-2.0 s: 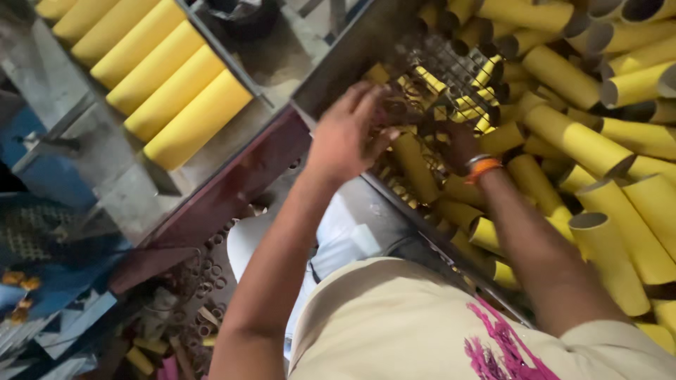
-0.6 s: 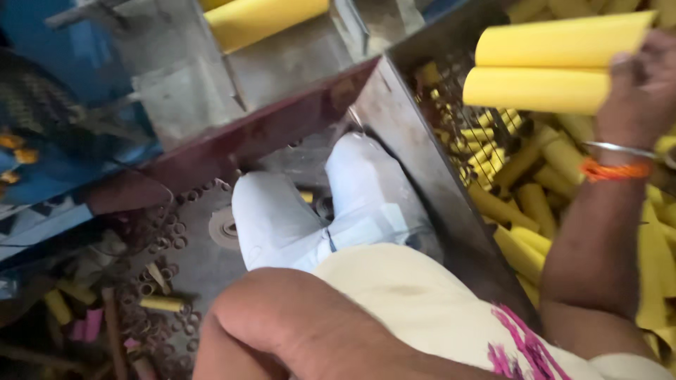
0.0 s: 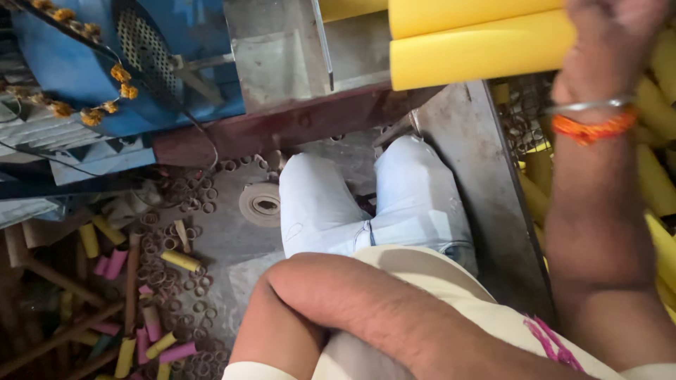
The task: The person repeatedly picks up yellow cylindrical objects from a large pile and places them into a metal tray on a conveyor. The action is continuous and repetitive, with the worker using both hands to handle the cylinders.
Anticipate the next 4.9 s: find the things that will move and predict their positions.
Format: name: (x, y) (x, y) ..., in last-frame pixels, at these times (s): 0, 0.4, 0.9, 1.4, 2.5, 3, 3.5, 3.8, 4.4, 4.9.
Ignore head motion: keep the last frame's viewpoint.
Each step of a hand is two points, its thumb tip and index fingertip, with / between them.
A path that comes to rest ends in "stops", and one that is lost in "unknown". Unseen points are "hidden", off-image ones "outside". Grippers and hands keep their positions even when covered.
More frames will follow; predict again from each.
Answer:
pair of yellow cardboard tubes: (481, 34) (386, 31) (371, 2) stops
pair of yellow cardboard tubes: hidden hidden hidden hidden (485, 42) (404, 40) (369, 61) (351, 9) stops
right hand: (573, 0)/outside (451, 0)/outside (558, 180)/(563, 174) (524, 203)/(532, 196) (555, 25)/outside (458, 16)/outside (568, 146)/(572, 139) (528, 207)/(543, 197) (499, 190)/(506, 186) (642, 161)/(639, 151)

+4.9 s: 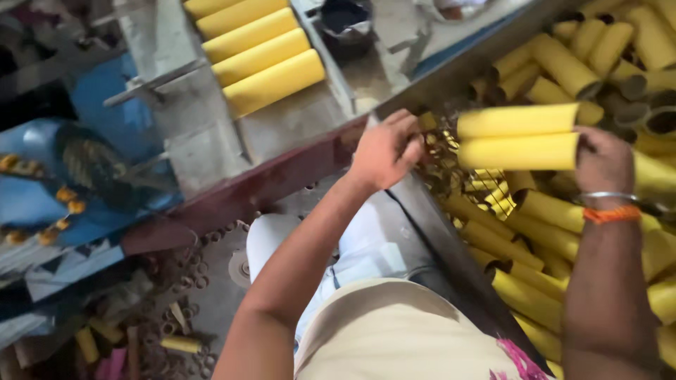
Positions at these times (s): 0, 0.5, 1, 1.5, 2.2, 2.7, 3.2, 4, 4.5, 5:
pair of yellow cardboard tubes: (518, 137) (382, 81) (316, 105) (287, 105) (268, 66) stops
pair of yellow cardboard tubes: hidden hidden hidden hidden hidden hidden (460, 106) (306, 100) (264, 70) (264, 70)
left hand: (416, 143)/(412, 137) (262, 83)/(257, 95) (323, 134)/(282, 66) (329, 123)/(314, 76) (453, 179)/(453, 159) (444, 168)/(448, 143) (366, 113)/(372, 76) (342, 138)/(313, 58) (398, 140)/(386, 76) (449, 177)/(450, 145)
right hand: (568, 142)/(564, 134) (435, 76)/(434, 62) (368, 86)/(351, 71) (487, 142)/(483, 133) (447, 202)/(446, 196) (481, 164)/(473, 156) (539, 90)/(539, 88) (358, 82)/(350, 68) (474, 167)/(470, 156) (436, 222)/(438, 203)

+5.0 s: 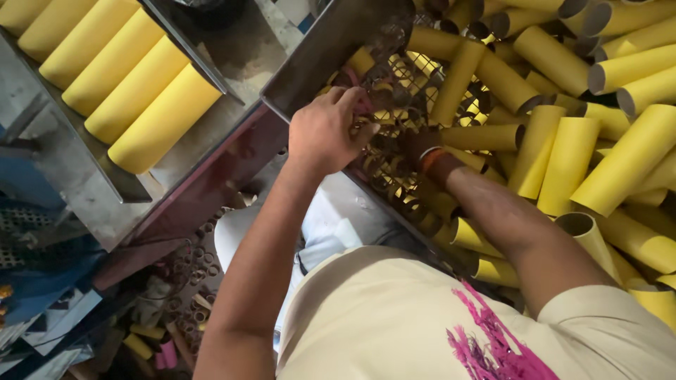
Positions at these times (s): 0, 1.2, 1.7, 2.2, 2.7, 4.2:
pair of yellow cardboard tubes: hidden hidden (203, 67) (162, 108) (148, 109) (58, 76)
left hand: (373, 128)/(361, 91) (360, 114)/(345, 97) (177, 104)/(119, 53) (216, 130)/(140, 78) (263, 113)/(205, 52) (363, 120)/(315, 48)
right hand: (405, 159)/(402, 138) (391, 122)/(389, 107) outside (228, 42)/(204, 35) (446, 90)/(445, 77) (452, 27)/outside

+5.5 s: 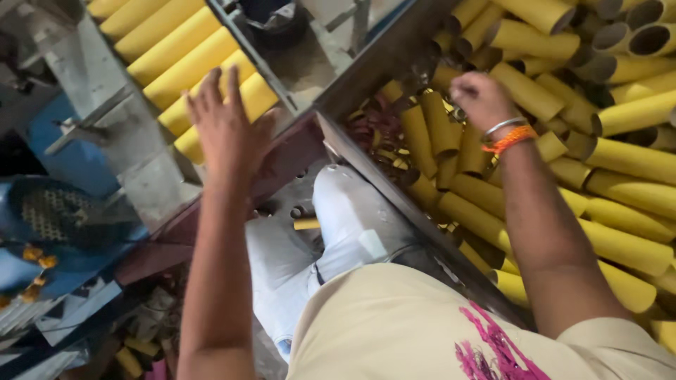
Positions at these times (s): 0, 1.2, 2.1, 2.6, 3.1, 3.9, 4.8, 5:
pair of yellow cardboard tubes: (217, 106) (181, 49) stops
pair of yellow cardboard tubes: hidden hidden (267, 89) (239, 105) (202, 70) stops
pair of yellow cardboard tubes: hidden hidden hidden hidden hidden hidden (291, 92) (247, 92)
left hand: (282, 116)/(238, 67) (403, 127)/(400, 111) (262, 122)/(187, 71) (273, 128)/(228, 80) (427, 136)/(423, 95) (413, 135)/(409, 108) (232, 131)/(180, 105) (241, 124)/(166, 83)
right hand: (449, 94)/(449, 84) (427, 132)/(421, 124) (296, 43)/(284, 18) (375, 61)/(372, 49) (444, 146)/(450, 121) (404, 192)/(399, 188) (356, 42)/(350, 17) (300, 41)/(287, 10)

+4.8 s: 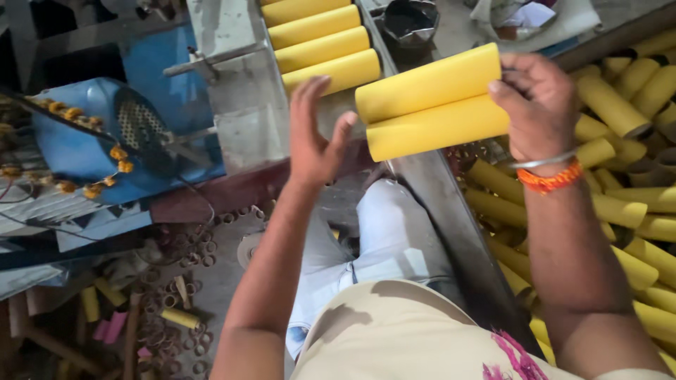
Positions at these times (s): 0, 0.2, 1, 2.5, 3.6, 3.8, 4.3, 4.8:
pair of yellow cardboard tubes: (433, 103) (391, 90) (336, 57) stops
pair of yellow cardboard tubes: hidden hidden hidden (545, 127) (352, 108) (333, 80) stops
left hand: (356, 117)/(329, 77) (357, 114)/(317, 55) (453, 165)/(463, 108) (469, 152)/(462, 106) (379, 142)/(353, 77) (441, 144)/(431, 92) (489, 198)/(497, 162) (487, 195)/(492, 160)
right hand: (493, 86)/(499, 64) (437, 67)/(441, 39) (511, 183)/(513, 171) (595, 120)/(600, 113) (471, 118)/(474, 109) (489, 186)/(489, 178) (537, 187)/(551, 160) (510, 196)/(505, 182)

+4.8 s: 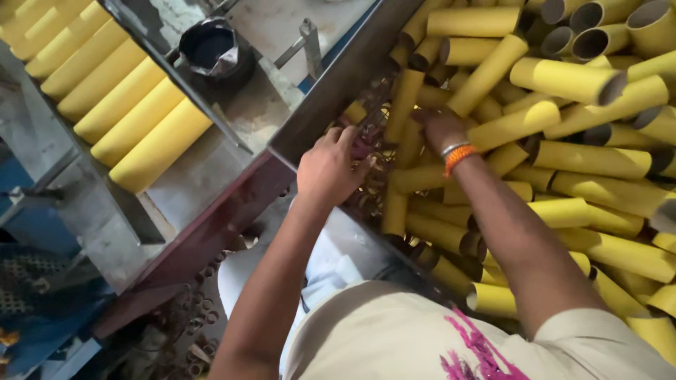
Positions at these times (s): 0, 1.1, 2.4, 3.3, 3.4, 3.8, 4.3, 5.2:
pair of yellow cardboard tubes: hidden (207, 154) (149, 150) stops
pair of yellow cardboard tubes: hidden hidden hidden (380, 93) (330, 101) (233, 123) (181, 167) (160, 169)
left hand: (367, 163)/(354, 128) (258, 170)/(169, 132) (371, 170)/(360, 138) (319, 179)/(272, 137) (288, 186)/(224, 155) (153, 199)/(96, 191) (239, 187)/(157, 136) (365, 175)/(348, 130)
right hand: (425, 128)/(415, 116) (240, 97)/(230, 78) (479, 97)/(490, 68) (445, 52)/(449, 32) (405, 46)/(411, 18) (279, 61)/(270, 41) (214, 114)/(203, 103) (399, 170)/(393, 147)

